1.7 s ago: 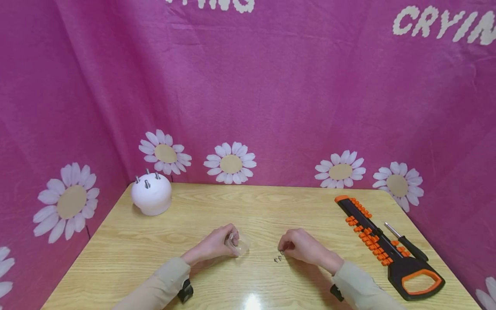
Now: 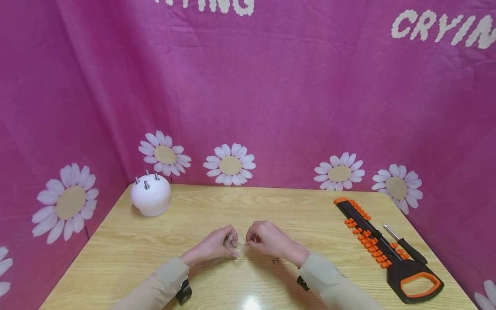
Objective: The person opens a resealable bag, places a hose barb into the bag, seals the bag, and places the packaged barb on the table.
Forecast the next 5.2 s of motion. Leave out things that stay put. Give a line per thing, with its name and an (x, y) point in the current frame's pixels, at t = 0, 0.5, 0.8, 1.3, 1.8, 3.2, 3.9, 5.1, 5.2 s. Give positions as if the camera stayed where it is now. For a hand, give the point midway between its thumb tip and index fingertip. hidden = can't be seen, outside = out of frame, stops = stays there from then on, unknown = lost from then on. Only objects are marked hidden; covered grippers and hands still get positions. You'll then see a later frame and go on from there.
small metal hose barb: (278, 259) (278, 259) (278, 259) (278, 259) (277, 256) (254, 242) hidden hidden hidden
small metal hose barb: (274, 261) (274, 261) (274, 261) (274, 261) (274, 261) (274, 261) (273, 262) (249, 239) (246, 240)
right hand: (251, 238) (270, 241) (278, 249) (279, 255) (279, 250) (258, 238) (274, 256) (253, 234) (250, 235)

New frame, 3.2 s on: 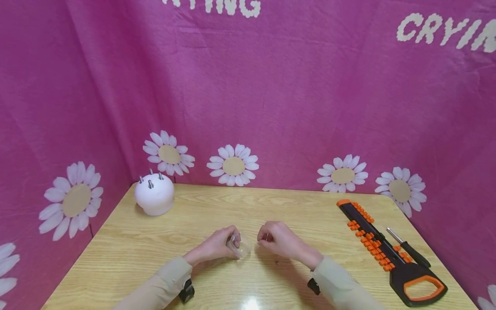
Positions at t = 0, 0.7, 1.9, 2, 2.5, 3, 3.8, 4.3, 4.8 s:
small metal hose barb: (276, 263) (276, 263) (252, 240) (249, 240) (247, 241) hidden hidden hidden hidden
right hand: (261, 238) (277, 257) (256, 235) (253, 235) (251, 236) (259, 244) (254, 247) (252, 249) (255, 245)

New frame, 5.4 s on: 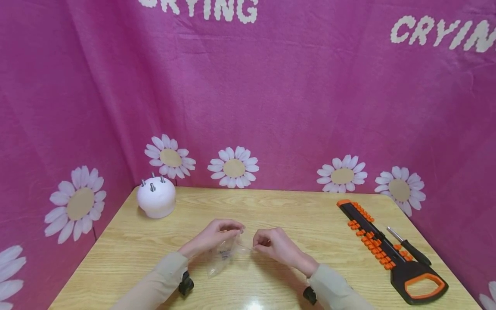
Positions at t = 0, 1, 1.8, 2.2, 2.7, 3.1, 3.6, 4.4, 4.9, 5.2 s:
clear resealable plastic bag: (229, 253) (226, 254) (245, 247) (250, 241) stops
left hand: (246, 226) (243, 224) (242, 219) (242, 216) (245, 218) stops
right hand: (256, 243) (253, 246) (267, 223) (269, 219) (274, 220) (273, 221) (269, 221) (262, 219) (259, 220) (257, 220)

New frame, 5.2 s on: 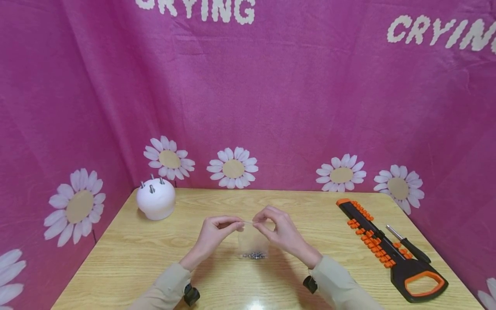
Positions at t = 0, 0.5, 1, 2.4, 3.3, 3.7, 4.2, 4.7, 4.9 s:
clear resealable plastic bag: (253, 241) (253, 242) (252, 242) (252, 241) (254, 240) (254, 240) (243, 243) (241, 239) (240, 239)
left hand: (246, 219) (246, 219) (247, 219) (245, 219) (244, 219) (243, 219) (234, 220) (232, 213) (231, 211)
right hand: (257, 220) (253, 222) (254, 221) (269, 223) (274, 221) (273, 223) (264, 225) (260, 217) (258, 213)

